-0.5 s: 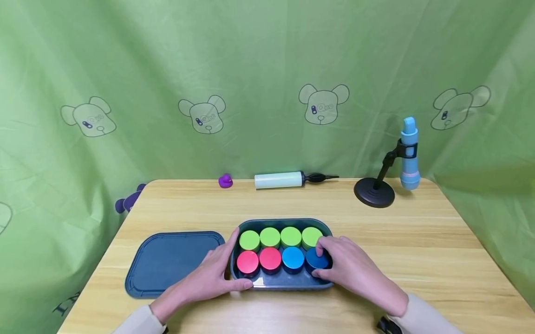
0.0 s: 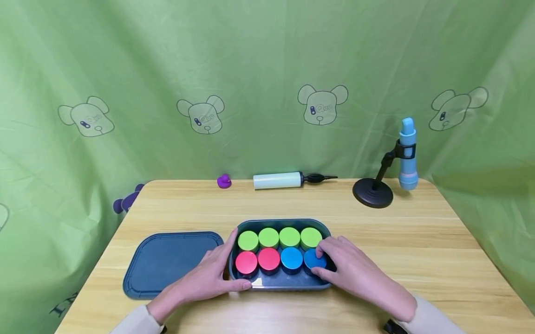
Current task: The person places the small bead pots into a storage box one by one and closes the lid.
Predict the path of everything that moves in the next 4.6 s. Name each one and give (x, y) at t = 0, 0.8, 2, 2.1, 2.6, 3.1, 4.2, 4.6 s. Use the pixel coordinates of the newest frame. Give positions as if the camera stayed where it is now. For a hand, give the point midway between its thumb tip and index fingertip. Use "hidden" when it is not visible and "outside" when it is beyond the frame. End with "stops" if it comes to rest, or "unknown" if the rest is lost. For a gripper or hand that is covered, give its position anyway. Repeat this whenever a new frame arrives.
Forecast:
dark blue storage box lid: (174, 264) (174, 264) (174, 264) (174, 264) (174, 264) (175, 264) (167, 258) (165, 258)
left hand: (257, 251) (256, 252) (213, 250) (205, 251) (171, 259) (152, 262) (139, 255) (141, 249)
right hand: (327, 264) (329, 251) stops

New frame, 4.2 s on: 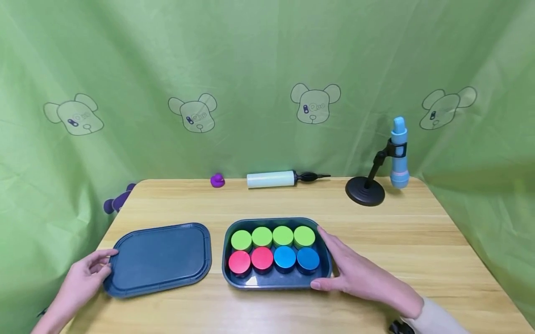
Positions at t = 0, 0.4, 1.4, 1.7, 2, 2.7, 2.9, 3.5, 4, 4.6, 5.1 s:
dark blue storage box lid: (159, 259) (156, 258) (169, 243) (184, 242) (202, 237) (226, 232) (235, 232) (263, 230) (276, 223) (278, 224) (276, 235)
left hand: (131, 256) (132, 250) (139, 236) (154, 232) (172, 227) (193, 222) (200, 223) (222, 222) (236, 227) (234, 221) (240, 228)
right hand: (326, 249) (326, 248) (304, 229) (289, 228) (274, 225) (287, 221) (296, 220) (325, 216) (340, 215) (347, 218) (340, 226)

